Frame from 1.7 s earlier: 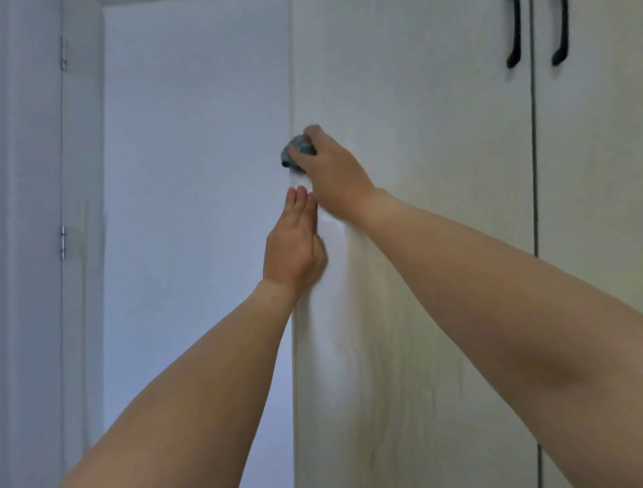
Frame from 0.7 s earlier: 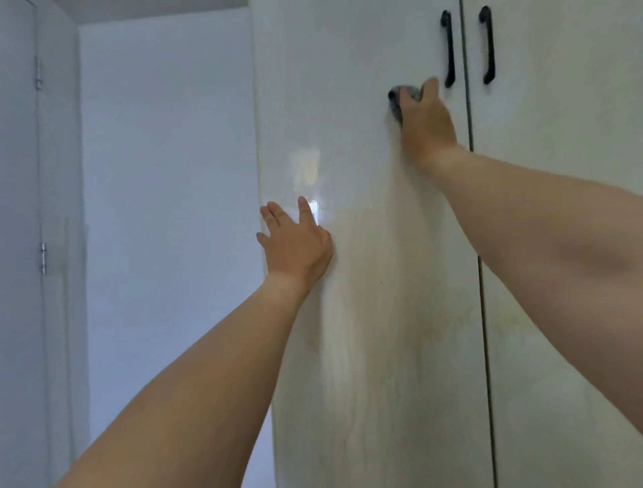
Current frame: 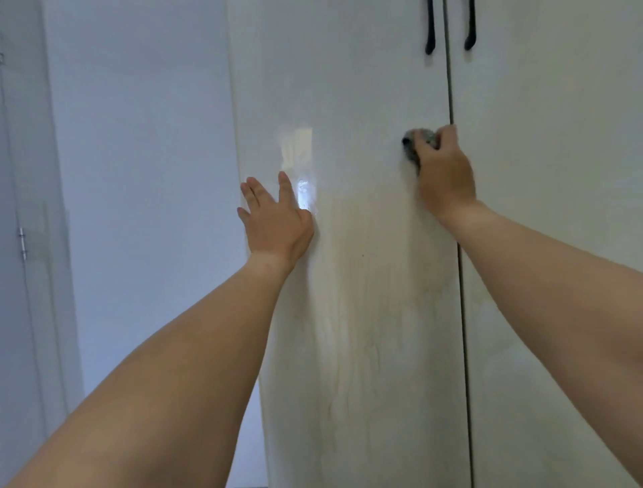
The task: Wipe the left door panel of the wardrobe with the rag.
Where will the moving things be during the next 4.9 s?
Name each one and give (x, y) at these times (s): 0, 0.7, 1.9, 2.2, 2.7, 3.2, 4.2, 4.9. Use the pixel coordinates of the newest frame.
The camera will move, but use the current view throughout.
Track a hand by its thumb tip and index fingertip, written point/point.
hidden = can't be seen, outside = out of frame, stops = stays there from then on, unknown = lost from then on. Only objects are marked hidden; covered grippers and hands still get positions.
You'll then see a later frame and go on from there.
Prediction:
gray-green rag: (420, 145) (273, 181) (387, 176) (415, 182) (360, 249) (308, 179) (295, 280) (354, 252)
left hand: (292, 211)/(276, 175) (257, 256)/(245, 219) (295, 270)/(282, 224) (305, 263)/(284, 226) (296, 267)/(277, 228) (246, 288)/(243, 255) (273, 302)/(264, 269) (298, 291)/(286, 253)
right hand: (420, 155)/(419, 137) (291, 192)/(274, 173) (385, 186)/(390, 169) (413, 195)/(415, 173) (376, 261)/(364, 243) (311, 191)/(309, 182) (314, 278)/(297, 260) (366, 261)/(356, 241)

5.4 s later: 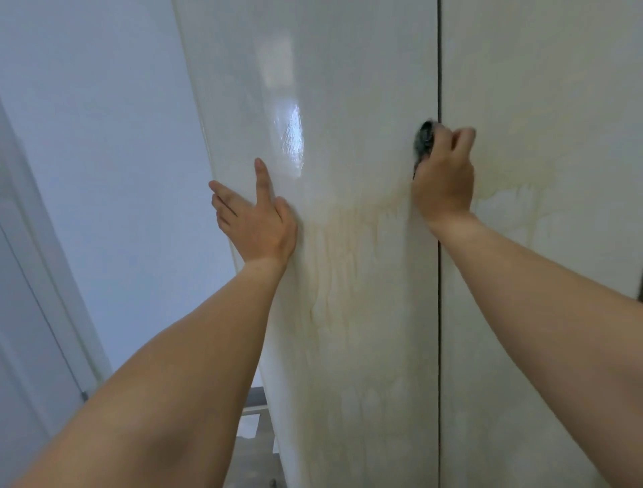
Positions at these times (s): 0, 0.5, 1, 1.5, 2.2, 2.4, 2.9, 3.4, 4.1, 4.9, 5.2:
gray-green rag: (426, 141) (357, 192) (256, 168) (230, 207) (313, 174) (309, 268) (387, 204) (389, 255) (278, 264) (271, 324) (285, 266)
left hand: (273, 201)/(255, 162) (271, 202)/(254, 162) (223, 247)/(209, 218) (217, 258)/(219, 233) (249, 272)/(238, 233) (270, 267)/(248, 235) (316, 258)/(280, 228) (319, 261)/(281, 229) (236, 305)/(225, 273) (252, 322)/(240, 294) (264, 326)/(235, 289)
right hand: (434, 157)/(436, 132) (371, 202)/(364, 183) (267, 179)/(253, 156) (221, 217)/(225, 203) (326, 187)/(318, 175) (326, 268)/(317, 265) (395, 209)/(399, 200) (392, 261)/(395, 252) (273, 269)/(276, 257) (283, 322)/(279, 322) (294, 273)/(284, 268)

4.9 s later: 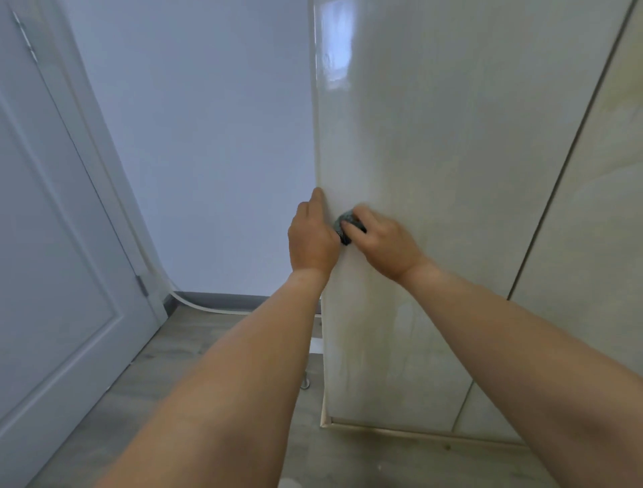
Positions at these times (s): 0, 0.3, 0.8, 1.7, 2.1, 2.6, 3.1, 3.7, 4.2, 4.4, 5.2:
gray-green rag: (349, 226) (379, 161) (414, 232) (459, 193) (404, 175) (351, 176) (329, 251) (402, 235) (421, 289) (500, 235) (385, 262)
left hand: (332, 219)/(320, 190) (343, 227)/(315, 183) (380, 230)/(340, 186) (373, 218)/(345, 188) (333, 240)/(311, 213) (325, 265)/(313, 231) (322, 283)/(322, 261) (344, 295)/(329, 260) (380, 289)/(360, 259) (380, 288)/(360, 260) (322, 308)/(316, 278)
right hand: (362, 226)/(357, 225) (389, 171)/(378, 164) (425, 240)/(418, 235) (468, 202)/(467, 188) (413, 183)/(411, 171) (374, 184)/(364, 164) (329, 253)/(336, 247) (401, 244)/(405, 233) (420, 297)/(421, 287) (508, 248)/(507, 233) (386, 270)/(385, 263)

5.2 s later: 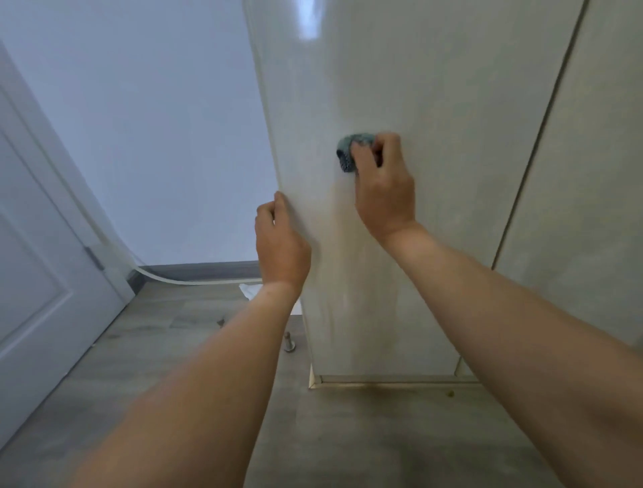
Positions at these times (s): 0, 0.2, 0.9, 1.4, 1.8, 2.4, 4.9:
gray-green rag: (357, 152) (321, 219) (383, 187) (447, 210) (433, 219) (310, 272) (368, 302)
left hand: (283, 229)/(272, 191) (278, 236)/(275, 200) (295, 254)/(283, 209) (324, 256)/(304, 211) (306, 271)/(294, 226) (295, 283)/(287, 259) (315, 303)/(289, 272)
right hand: (359, 163)/(357, 154) (331, 218)/(328, 216) (374, 202)/(376, 196) (441, 224)/(448, 219) (430, 234)/(435, 225) (303, 280)/(309, 274) (371, 296)/(371, 292)

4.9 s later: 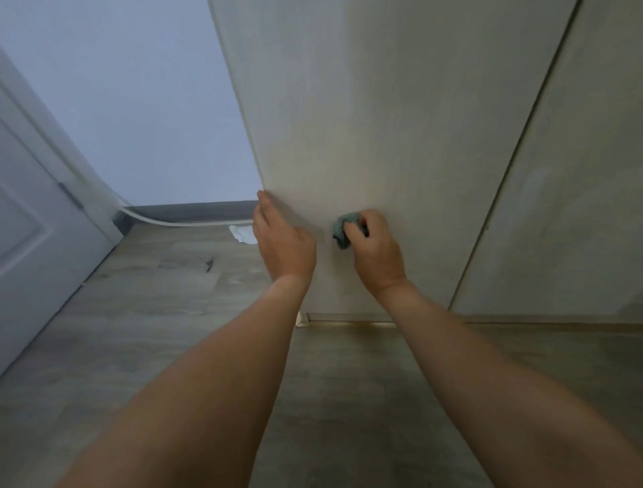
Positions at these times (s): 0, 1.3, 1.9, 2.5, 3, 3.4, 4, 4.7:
gray-green rag: (349, 228) (304, 215) (333, 241) (372, 268) (404, 265) (435, 229) (451, 277) (305, 240)
left hand: (288, 230)/(257, 193) (290, 226)/(292, 218) (323, 251)/(326, 246) (360, 274)/(364, 268) (392, 274)/(395, 266) (421, 243)/(420, 234) (441, 287)/(440, 272) (297, 251)/(298, 251)
right hand: (351, 221)/(353, 218) (309, 220)/(310, 214) (338, 245)/(338, 245) (377, 270)/(372, 265) (409, 270)/(406, 267) (441, 239)/(440, 235) (463, 282)/(458, 278) (310, 246)/(310, 251)

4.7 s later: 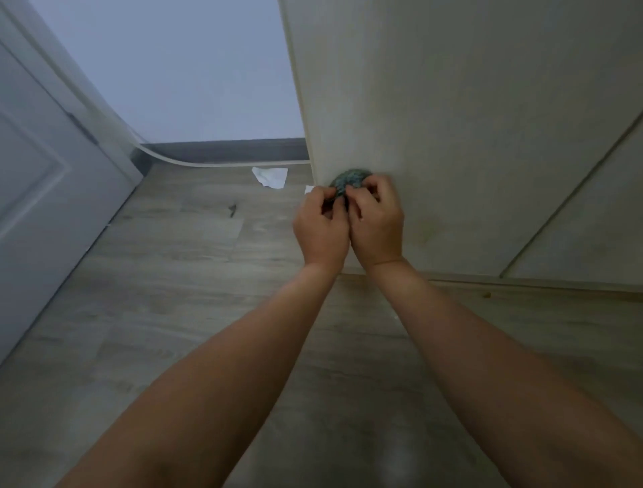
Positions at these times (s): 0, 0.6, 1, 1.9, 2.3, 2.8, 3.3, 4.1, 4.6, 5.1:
gray-green rag: (350, 184) (340, 219) (342, 266) (362, 268) (386, 217) (387, 251) (410, 241) (438, 234) (462, 178) (462, 245)
left hand: (339, 197)/(341, 197) (331, 228)/(330, 221) (337, 282)/(345, 263) (358, 280)/(367, 269) (375, 231)/(372, 219) (377, 262)/(377, 249) (395, 251)/(397, 241) (425, 242)/(425, 234) (444, 195)/(444, 184) (450, 251)/(451, 243)
right hand: (355, 192)/(354, 198) (346, 228)/(346, 218) (352, 271)/(347, 262) (368, 275)/(365, 270) (393, 223)/(392, 220) (393, 260)/(390, 254) (417, 248)/(414, 246) (443, 244)/(440, 242) (476, 191)/(472, 182) (470, 258)/(465, 255)

